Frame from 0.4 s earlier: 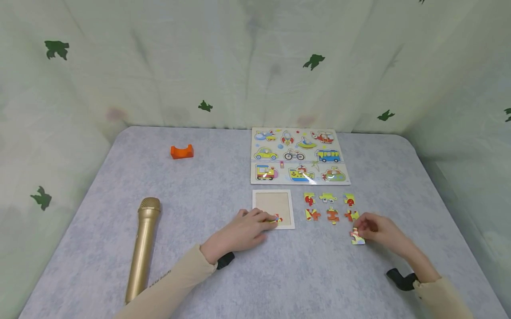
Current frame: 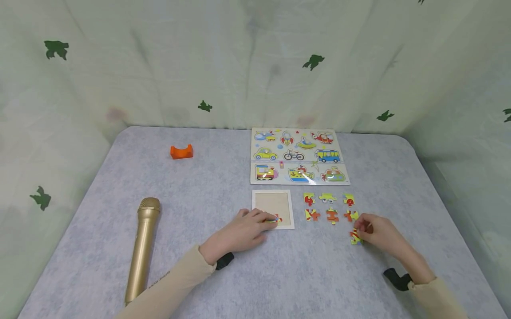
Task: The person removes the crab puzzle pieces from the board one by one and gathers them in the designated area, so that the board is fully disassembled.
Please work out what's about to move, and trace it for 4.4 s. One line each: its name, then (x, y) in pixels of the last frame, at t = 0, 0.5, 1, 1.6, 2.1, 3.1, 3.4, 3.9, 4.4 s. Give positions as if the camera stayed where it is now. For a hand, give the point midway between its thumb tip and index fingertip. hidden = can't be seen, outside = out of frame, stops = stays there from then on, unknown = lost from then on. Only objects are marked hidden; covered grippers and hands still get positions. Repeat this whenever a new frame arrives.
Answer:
puzzle piece with multicolored stripes: (275, 219) (275, 219) (275, 219) (272, 220) (272, 220) (328, 226) (333, 232) (336, 234) (338, 235)
left hand: (264, 230) (258, 231) (253, 228) stops
right hand: (348, 232) (334, 222) (282, 217) (267, 219) (267, 218) (323, 222) (329, 228) (331, 231) (320, 224)

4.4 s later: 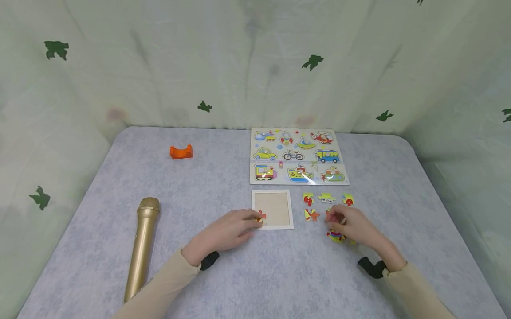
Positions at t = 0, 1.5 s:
right hand: (319, 224) (258, 211)

